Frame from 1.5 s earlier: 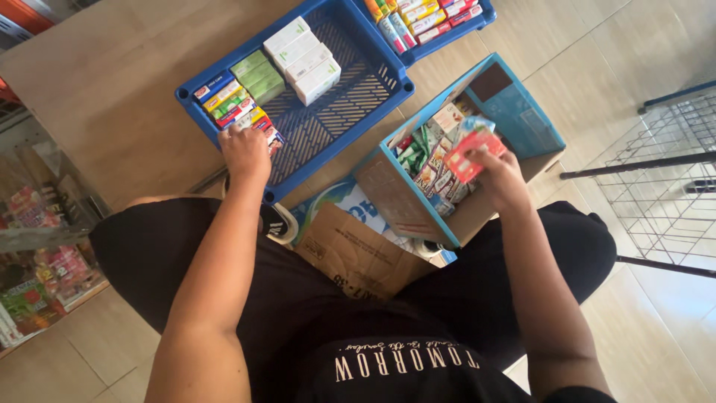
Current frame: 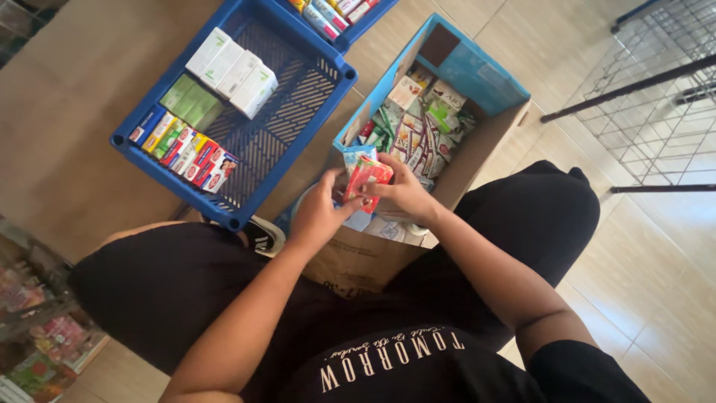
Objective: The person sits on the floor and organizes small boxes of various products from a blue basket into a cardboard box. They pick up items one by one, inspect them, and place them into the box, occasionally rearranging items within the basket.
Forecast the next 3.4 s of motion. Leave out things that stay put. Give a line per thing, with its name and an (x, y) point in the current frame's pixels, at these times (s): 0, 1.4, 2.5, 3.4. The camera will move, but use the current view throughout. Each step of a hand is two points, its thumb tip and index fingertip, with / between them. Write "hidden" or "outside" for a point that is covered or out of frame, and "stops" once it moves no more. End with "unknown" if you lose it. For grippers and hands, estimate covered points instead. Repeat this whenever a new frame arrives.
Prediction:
red soap box: (368, 182) (342, 174) (328, 161) (287, 153)
blue and white Lux soap packet: (358, 159) (373, 160) (341, 174) (312, 172)
left hand: (362, 203)/(344, 174) (330, 175)/(342, 166) (343, 191)/(340, 174) (311, 178)/(302, 165)
right hand: (368, 189)/(363, 163) (377, 167)/(373, 148) (360, 186)/(359, 171) (398, 177)/(401, 167)

